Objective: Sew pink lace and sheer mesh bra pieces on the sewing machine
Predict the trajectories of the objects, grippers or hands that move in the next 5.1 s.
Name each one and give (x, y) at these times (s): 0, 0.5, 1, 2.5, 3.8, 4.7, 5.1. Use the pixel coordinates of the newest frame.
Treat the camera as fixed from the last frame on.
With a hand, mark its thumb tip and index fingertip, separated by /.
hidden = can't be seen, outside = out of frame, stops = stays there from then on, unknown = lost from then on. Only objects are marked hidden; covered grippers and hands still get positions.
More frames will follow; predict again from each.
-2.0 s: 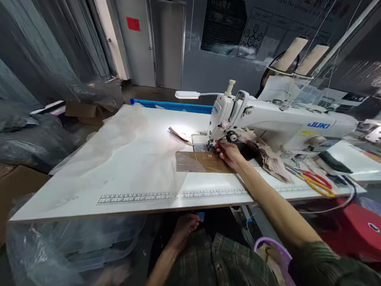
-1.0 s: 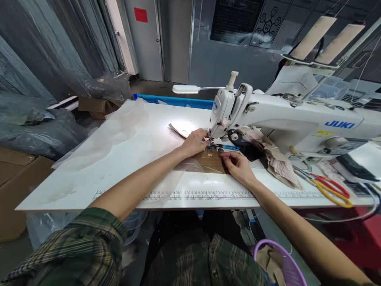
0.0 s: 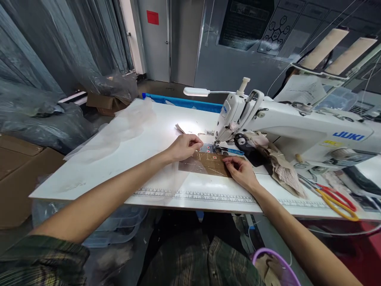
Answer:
blue thread snips: (235, 152) (235, 152) (235, 152) (235, 152) hidden hidden (242, 167)
left hand: (202, 146)/(202, 149) (198, 167)/(197, 170) (186, 264)/(196, 256) (224, 152)/(222, 154) (227, 133)/(217, 138) (225, 188)/(225, 184) (229, 184)/(228, 187)
right hand: (226, 164)/(222, 163) (227, 166)/(222, 165) (213, 157)/(211, 148) (224, 183)/(216, 185) unknown

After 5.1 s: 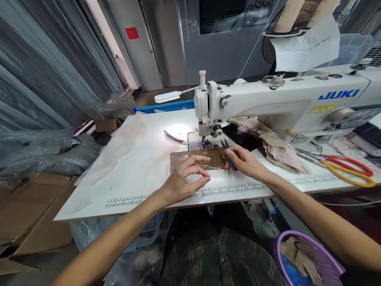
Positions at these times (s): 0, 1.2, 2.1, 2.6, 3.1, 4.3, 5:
blue thread snips: (229, 157) (228, 141) stops
left hand: (209, 179)/(210, 181) (205, 164)/(201, 164) (199, 138)/(199, 135) (199, 138)/(200, 135) (199, 139)/(200, 135) (199, 155)/(205, 151) (199, 143)/(201, 146)
right hand: (224, 151)/(226, 158) (208, 160)/(204, 154) (208, 142)/(210, 143) (207, 142)/(209, 144) (207, 141)/(210, 143) (207, 158)/(200, 156) (210, 144)/(206, 145)

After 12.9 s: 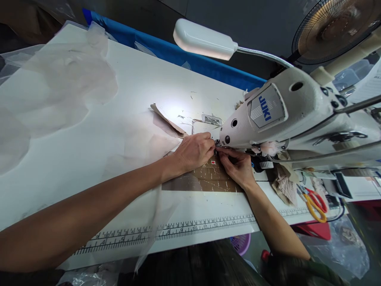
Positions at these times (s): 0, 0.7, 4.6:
left hand: (212, 148)/(209, 153) (213, 148)/(210, 152) (209, 138)/(207, 142)

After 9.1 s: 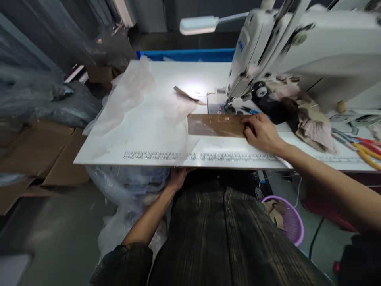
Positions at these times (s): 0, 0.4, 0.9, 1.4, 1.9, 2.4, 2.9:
metal bobbin case: hidden (198, 190) (203, 190) (213, 191) (235, 181) (224, 147) (215, 141)
small metal bobbin: hidden hidden hidden hidden hidden (242, 153) (245, 138)
right hand: (245, 130)/(239, 126) (221, 178)/(211, 174) (208, 192)/(202, 191) (217, 193)/(209, 187) (236, 185)/(223, 178) (240, 158)/(233, 143) (245, 144)/(238, 130)

